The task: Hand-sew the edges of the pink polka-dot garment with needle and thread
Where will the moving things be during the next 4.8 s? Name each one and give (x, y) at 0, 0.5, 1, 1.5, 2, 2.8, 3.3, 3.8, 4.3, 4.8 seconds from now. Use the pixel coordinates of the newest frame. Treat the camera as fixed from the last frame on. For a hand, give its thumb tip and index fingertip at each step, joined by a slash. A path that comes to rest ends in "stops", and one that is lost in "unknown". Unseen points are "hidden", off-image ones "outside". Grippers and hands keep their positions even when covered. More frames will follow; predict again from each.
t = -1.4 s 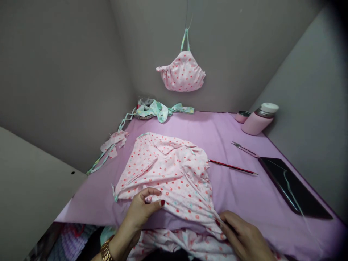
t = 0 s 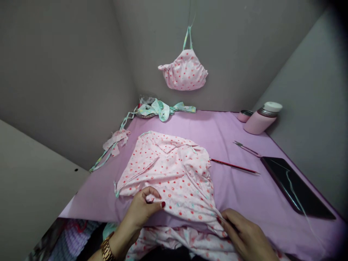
left hand: (167, 203)/(158, 200) (162, 201)/(160, 194) (158, 201)/(158, 184) (152, 196)/(154, 185) (159, 209)/(156, 186) (157, 202)/(153, 182) (160, 204)/(153, 182) (163, 203)/(154, 182) (162, 206)/(153, 180) (166, 204)/(161, 177)
right hand: (220, 219)/(222, 229) (222, 218)/(222, 222) (168, 205)/(164, 207) (168, 204)/(165, 207) (169, 204)/(165, 207) (167, 202)/(165, 209) (169, 201)/(165, 206) (170, 206)/(163, 203) (173, 205)/(166, 208) (174, 200)/(169, 188)

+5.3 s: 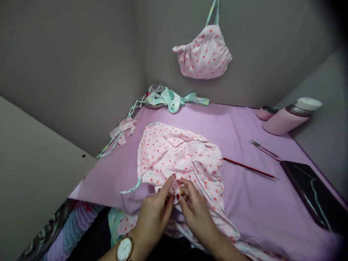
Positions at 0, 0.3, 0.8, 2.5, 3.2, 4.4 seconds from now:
pink polka-dot garment with mint drawstring: (183, 168) (179, 168) (176, 172) (177, 172) (172, 172) (169, 173)
pink thread snips: (266, 150) (266, 150) (266, 150) (262, 147) (193, 182) (193, 174)
left hand: (173, 197)/(174, 175) (163, 196)/(160, 180) (153, 199)/(154, 188) (156, 212)/(162, 201) (160, 210)/(170, 199) (156, 213)/(167, 205)
right hand: (180, 196)/(177, 183) (179, 195)/(175, 188) (215, 205)/(214, 198) (259, 147)/(263, 148) (200, 183)/(196, 185) (196, 174)/(191, 173)

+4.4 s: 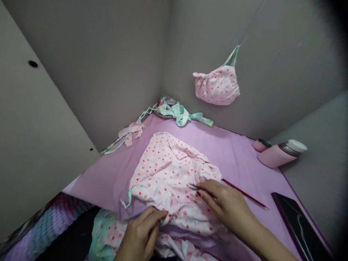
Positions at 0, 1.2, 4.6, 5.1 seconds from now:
pink polka-dot garment with mint drawstring: (174, 183) (175, 185) (204, 183) (198, 183)
pink thread snips: (197, 188) (252, 176) stops
left hand: (157, 222)/(169, 217) (153, 221)/(165, 215) (168, 218)/(169, 218) (169, 222)/(168, 231)
right hand: (201, 189)/(195, 187) (231, 219)/(235, 230) (191, 225)/(180, 207) (175, 215)/(172, 216)

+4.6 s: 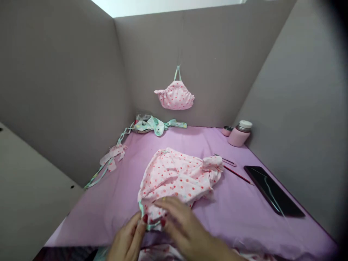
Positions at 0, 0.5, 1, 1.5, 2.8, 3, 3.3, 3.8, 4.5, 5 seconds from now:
pink polka-dot garment with mint drawstring: (177, 180) (175, 182) (174, 183) (179, 182) (176, 194) (180, 194) (176, 146) (167, 186) (167, 189) (167, 189)
left hand: (149, 220)/(154, 222) (153, 225)/(158, 236) (147, 226)/(155, 233) (146, 236)/(152, 234) unknown
right hand: (169, 218)/(158, 206) (159, 216)/(159, 219) (154, 227)/(155, 231) (150, 227)/(153, 237) outside (208, 205)/(195, 212) (213, 112)/(206, 120) (197, 213)/(191, 222) (193, 217)/(192, 226) (188, 220)/(189, 231)

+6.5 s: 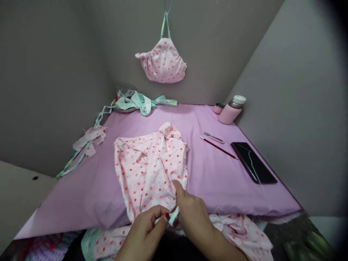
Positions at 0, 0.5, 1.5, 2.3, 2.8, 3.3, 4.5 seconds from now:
left hand: (170, 213)/(170, 227) (169, 212)/(169, 223) (159, 215)/(164, 218) (157, 231)/(166, 221) (163, 229)/(170, 221) (168, 225)/(167, 225) (165, 221)/(173, 223)
right hand: (185, 202)/(173, 183) (184, 203)/(173, 183) (176, 209)/(174, 218) (176, 222)/(171, 219) (177, 220)/(168, 210) (176, 221)/(171, 226) (176, 221)/(169, 224)

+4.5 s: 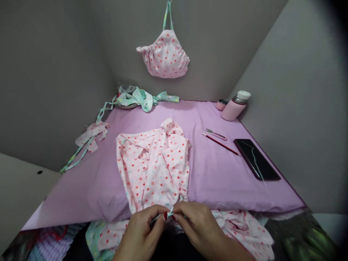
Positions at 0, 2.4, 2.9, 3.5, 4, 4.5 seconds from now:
needle with pale thread: (256, 162) (256, 162) (260, 163) (229, 172) (212, 181) (216, 193)
right hand: (178, 215)/(171, 218) (258, 139)/(260, 140) (266, 184)/(269, 187) (243, 159)/(239, 163) (234, 156)/(237, 159) (222, 165)/(222, 165)

